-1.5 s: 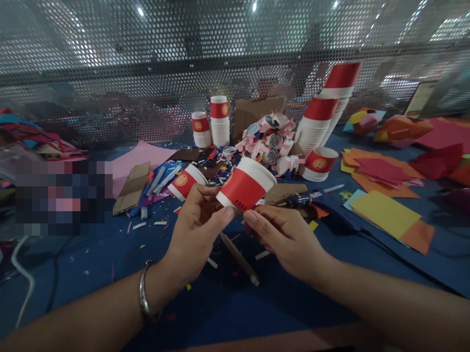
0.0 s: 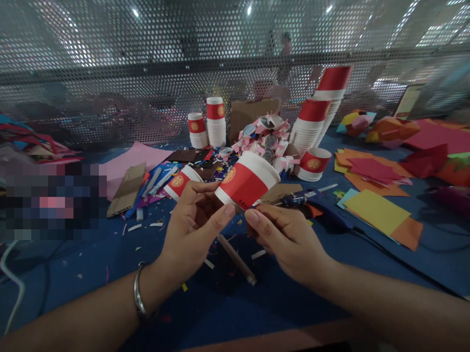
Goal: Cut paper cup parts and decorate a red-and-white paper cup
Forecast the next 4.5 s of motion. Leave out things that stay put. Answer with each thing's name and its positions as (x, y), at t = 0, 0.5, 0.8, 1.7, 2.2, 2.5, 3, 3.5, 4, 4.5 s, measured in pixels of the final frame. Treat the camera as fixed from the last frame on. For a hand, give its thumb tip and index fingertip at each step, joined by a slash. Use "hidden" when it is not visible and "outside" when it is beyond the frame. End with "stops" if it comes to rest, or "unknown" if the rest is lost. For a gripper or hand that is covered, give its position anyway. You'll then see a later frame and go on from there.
left hand: (233, 204)/(222, 191) (238, 209)/(226, 197) (237, 207)/(221, 192) (232, 201)/(227, 198) (232, 205)/(222, 196) (234, 208)/(223, 198) (236, 215)/(222, 197) (234, 204)/(225, 191) (229, 203)/(221, 189) (237, 212)/(220, 197)

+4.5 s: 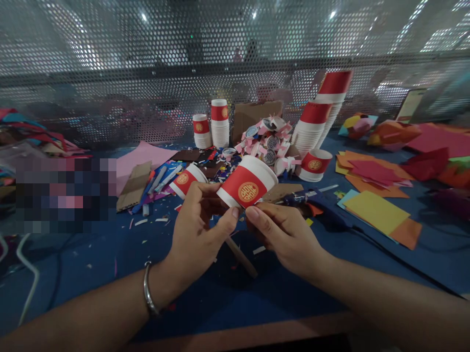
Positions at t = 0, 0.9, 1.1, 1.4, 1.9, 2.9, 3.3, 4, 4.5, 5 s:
left hand: (240, 206)/(224, 192) (241, 204)/(224, 192) (241, 206)/(227, 195) (241, 205)/(228, 197) (242, 206)/(226, 196) (237, 202)/(222, 195) (243, 205)/(226, 194) (248, 215)/(228, 193) (247, 219)/(228, 193) (243, 205)/(228, 189)

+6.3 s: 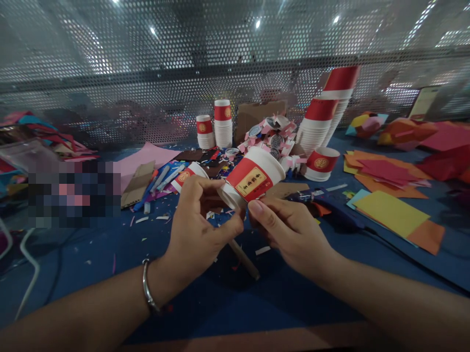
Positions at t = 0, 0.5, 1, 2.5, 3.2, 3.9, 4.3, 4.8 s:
red-and-white paper cup: (252, 179) (253, 180) (252, 182) (241, 190) stops
round white cup base: hidden hidden hidden (232, 200) (236, 212) (232, 215) stops
small metal scissors: hidden hidden hidden (254, 194) (250, 201) (248, 203) (248, 203) (260, 195)
left hand: (244, 216)/(223, 189) (245, 220)/(224, 191) (245, 208)/(225, 192) (223, 191)/(232, 187) (230, 197)/(249, 199) (226, 200)/(248, 206) (222, 200)/(247, 210) (225, 199)/(250, 202)
right hand: (249, 202)/(266, 231) (249, 204)/(267, 235) (248, 201)/(263, 233) (252, 198)/(261, 221) (250, 203)/(262, 226) (251, 208)/(263, 229) (251, 208)/(265, 230) (261, 193)/(275, 221)

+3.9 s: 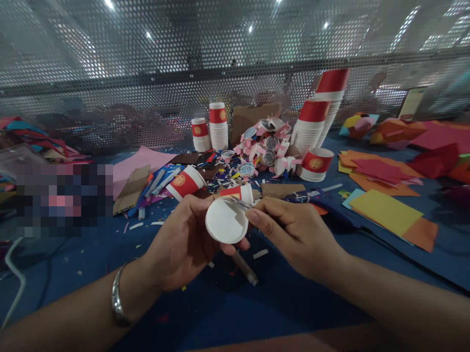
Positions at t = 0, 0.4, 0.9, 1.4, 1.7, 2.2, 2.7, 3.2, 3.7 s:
round white cup base: (226, 221) (225, 220) (227, 218) (236, 219) (236, 214) (237, 232) (221, 249) (210, 264) (210, 264)
small metal scissors: (245, 206) (244, 206) (255, 198) (249, 198) (254, 203) (254, 213) (257, 200) (263, 195) (262, 202)
left hand: (221, 205)/(244, 211) (217, 205)/(242, 214) (220, 204)/(245, 206) (244, 231)/(237, 203) (246, 233)/(235, 201) (235, 236)/(228, 230) (205, 257)/(212, 258) (224, 211)/(217, 210) (223, 216)/(235, 220)
right hand: (247, 212)/(260, 233) (247, 212)/(262, 234) (256, 197)/(271, 225) (247, 201)/(260, 223) (237, 217)/(247, 221) (236, 222)/(249, 229) (247, 203)/(252, 208) (247, 200)/(249, 207) (249, 209)/(247, 201)

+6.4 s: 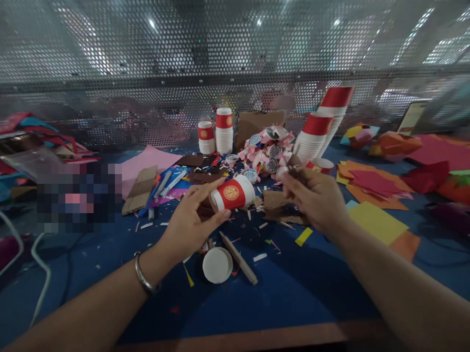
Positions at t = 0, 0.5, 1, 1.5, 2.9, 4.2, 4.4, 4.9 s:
red-and-white paper cup: (232, 195) (244, 200) (234, 185) (239, 186) (230, 191) (242, 190) (242, 192) (245, 195)
small metal scissors: hidden (275, 192) (261, 196) (248, 204) (245, 213) (250, 215) (248, 216) (246, 217)
left hand: (230, 210)/(225, 181) (240, 210)/(235, 191) (236, 205)/(219, 174) (235, 204)/(222, 182) (233, 211)/(216, 196) (238, 206)/(223, 198) (237, 206)/(222, 201) (238, 208)/(226, 210)

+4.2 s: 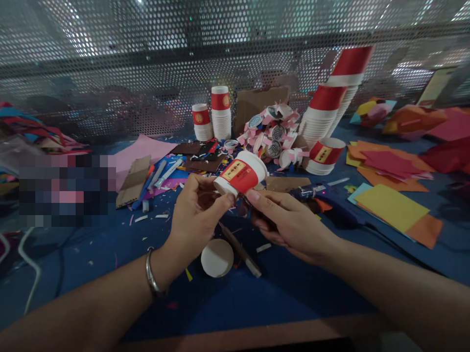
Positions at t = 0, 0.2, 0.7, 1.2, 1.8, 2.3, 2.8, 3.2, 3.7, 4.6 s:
red-and-white paper cup: (240, 176) (240, 178) (243, 182) (244, 183) (242, 179) (245, 180) (251, 178) (249, 178) (249, 179) (250, 184)
small metal scissors: (250, 203) (247, 206) (245, 207) (246, 211) (246, 212) (248, 214) (249, 211) (246, 211) (246, 213) (247, 219)
left hand: (236, 194)/(218, 187) (234, 194)/(217, 190) (236, 197)/(223, 199) (237, 197)/(222, 198) (234, 197)/(218, 192) (239, 202)/(219, 196) (240, 198)/(227, 183) (231, 190)/(228, 187) (233, 195)/(225, 190) (243, 208)/(229, 197)
right hand: (245, 191)/(246, 215) (242, 192)/(248, 217) (243, 194)/(252, 221) (243, 196)/(254, 224) (244, 200)/(258, 226) (245, 203)/(261, 230) (248, 205)/(263, 230) (249, 204)/(259, 230) (249, 208)/(262, 233) (247, 212)/(266, 239)

